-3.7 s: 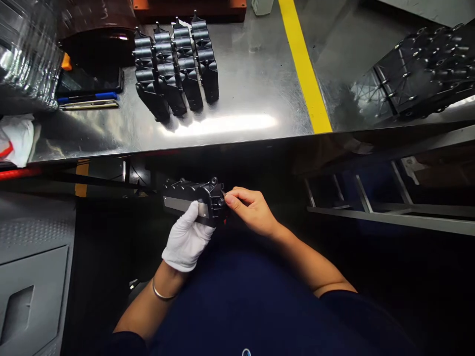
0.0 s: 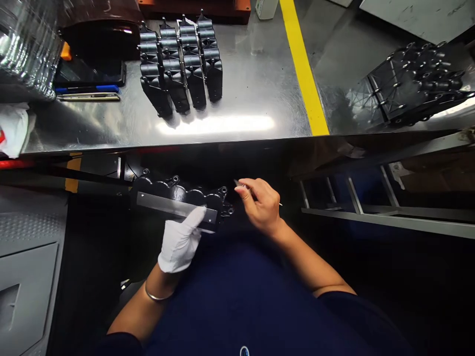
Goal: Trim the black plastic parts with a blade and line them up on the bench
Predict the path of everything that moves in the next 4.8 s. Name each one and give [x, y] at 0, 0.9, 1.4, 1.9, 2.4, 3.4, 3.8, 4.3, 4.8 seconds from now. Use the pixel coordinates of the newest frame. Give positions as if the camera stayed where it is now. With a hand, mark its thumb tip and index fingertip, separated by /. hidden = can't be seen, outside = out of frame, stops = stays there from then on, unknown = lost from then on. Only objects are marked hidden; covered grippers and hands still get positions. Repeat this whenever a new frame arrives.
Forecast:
black plastic part: [180, 203] [180, 201] [208, 203] [206, 202] [205, 202] [213, 203] [221, 241] [218, 234] [219, 235]
slim metal trimming blade: [250, 191] [254, 204] [271, 200] [270, 202] [268, 200] [246, 206] [236, 205] [237, 217] [237, 218]
left hand: [204, 205]/[198, 199] [208, 204]/[206, 197] [221, 207]/[223, 202] unknown
right hand: [238, 189]/[237, 186] [234, 200]/[235, 209] [242, 227]/[253, 224] [239, 220]/[248, 218] [239, 220]/[250, 219] [225, 212]/[222, 192] [236, 206]/[224, 202] [237, 218]/[224, 210] [237, 221]/[223, 212]

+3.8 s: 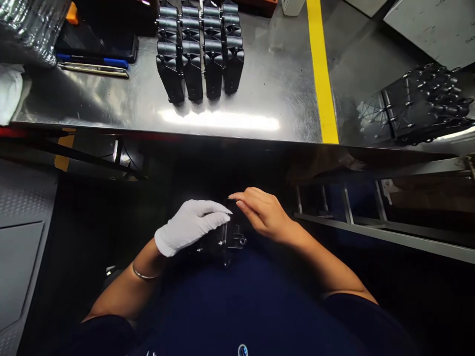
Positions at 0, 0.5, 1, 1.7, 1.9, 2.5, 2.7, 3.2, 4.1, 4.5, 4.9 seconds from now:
black plastic part: [223, 237] [221, 231] [221, 232] [221, 232] [221, 231] [224, 228] [224, 228] [227, 232] [226, 229] [227, 228] [222, 219]
slim metal trimming blade: [241, 203] [241, 215] [242, 216] [243, 212] [244, 206] [242, 209] [243, 209] [254, 222] [255, 227] [257, 221] [259, 213]
left hand: [229, 213]/[230, 215] [220, 208]/[217, 212] [222, 210]/[218, 215] [221, 211]/[218, 215] [220, 210]/[217, 213] [220, 208]/[217, 212] [221, 209]/[219, 212] [223, 208]/[218, 213] [225, 211]/[219, 214] [225, 211]/[221, 213] [220, 197]/[216, 205]
right hand: [241, 204]/[229, 199] [241, 216]/[228, 206] [241, 220]/[228, 209] [239, 215]/[226, 209] [243, 208]/[231, 204] [239, 210]/[241, 223] [241, 210]/[242, 223] [245, 220]/[253, 237] [249, 231]/[253, 242] [235, 247]/[253, 238] [232, 226]/[251, 227]

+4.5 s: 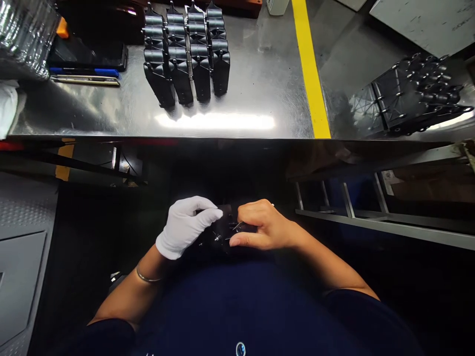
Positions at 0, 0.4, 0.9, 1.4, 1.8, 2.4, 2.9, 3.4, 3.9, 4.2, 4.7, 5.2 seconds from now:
black plastic part: [221, 227] [217, 218] [220, 216] [209, 212] [210, 213] [212, 211] [218, 213] [216, 209] [223, 216] [218, 214] stops
slim metal trimming blade: [251, 219] [252, 211] [253, 211] [251, 198] [251, 198] [250, 203] [252, 211] [251, 207] [253, 222] [261, 217] [260, 218] [253, 219]
left hand: [219, 211]/[215, 213] [214, 197]/[211, 205] [215, 193]/[213, 202] [211, 181]/[214, 198] [212, 181]/[214, 199] [207, 183]/[209, 199] [211, 189]/[209, 198] [211, 185]/[210, 200] [217, 191]/[214, 201] [215, 187]/[214, 200] [218, 189]/[216, 203] [213, 187]/[211, 200]
right hand: [229, 246]/[248, 236] [226, 225]/[246, 225] [230, 221]/[247, 223] [237, 196]/[236, 201] [234, 197]/[236, 203] [237, 204]/[236, 212] [238, 213]/[242, 225] [239, 209]/[239, 217] [244, 226]/[251, 238] [233, 233]/[233, 221] [231, 238]/[236, 227] [230, 239]/[244, 225]

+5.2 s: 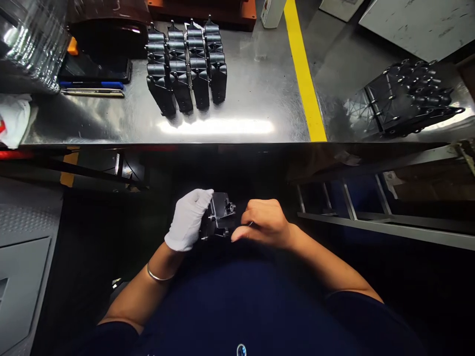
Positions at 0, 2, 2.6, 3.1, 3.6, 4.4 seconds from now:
black plastic part: [219, 216] [224, 58] stops
black plastic part: [402, 95] [414, 85] [365, 117] [283, 115] [210, 171] [210, 176]
slim metal trimming blade: [252, 222] hidden hidden hidden [255, 144] [261, 144]
right hand: [230, 241]/[244, 227] [406, 95]/[423, 91] [365, 124]/[371, 127] [276, 130]/[278, 119] [244, 135]/[244, 140] [234, 139]/[240, 148]

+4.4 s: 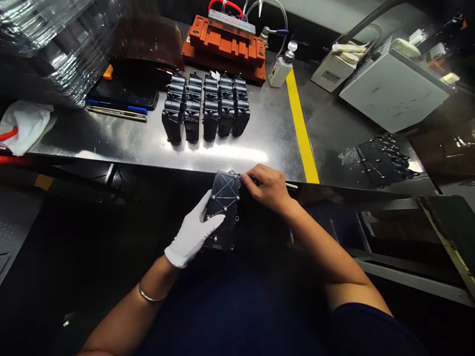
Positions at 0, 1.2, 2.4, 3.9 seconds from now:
black plastic part: [223, 210] [224, 206] [223, 203] [224, 200]
slim metal trimming blade: [267, 181] [268, 185] [270, 187] [268, 197]
right hand: [244, 173]/[247, 181] [245, 179]/[247, 185] [245, 189]/[247, 192] [246, 190]/[247, 194]

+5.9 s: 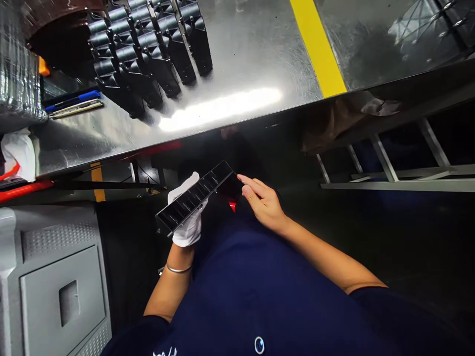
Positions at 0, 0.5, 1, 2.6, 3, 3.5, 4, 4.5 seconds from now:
black plastic part: hidden hidden [182, 196] [117, 198] [125, 200] [179, 189] [205, 195] [204, 221]
slim metal trimming blade: [245, 183] [218, 198] [252, 186] [232, 186] [223, 195] [235, 186] [241, 192] [255, 166]
right hand: [242, 190]/[235, 180] [216, 205]/[212, 201] [230, 192]/[228, 171] [227, 188]/[223, 187] [220, 199]/[213, 196] [230, 189]/[225, 188] [228, 196]/[224, 195] [242, 176]/[239, 173]

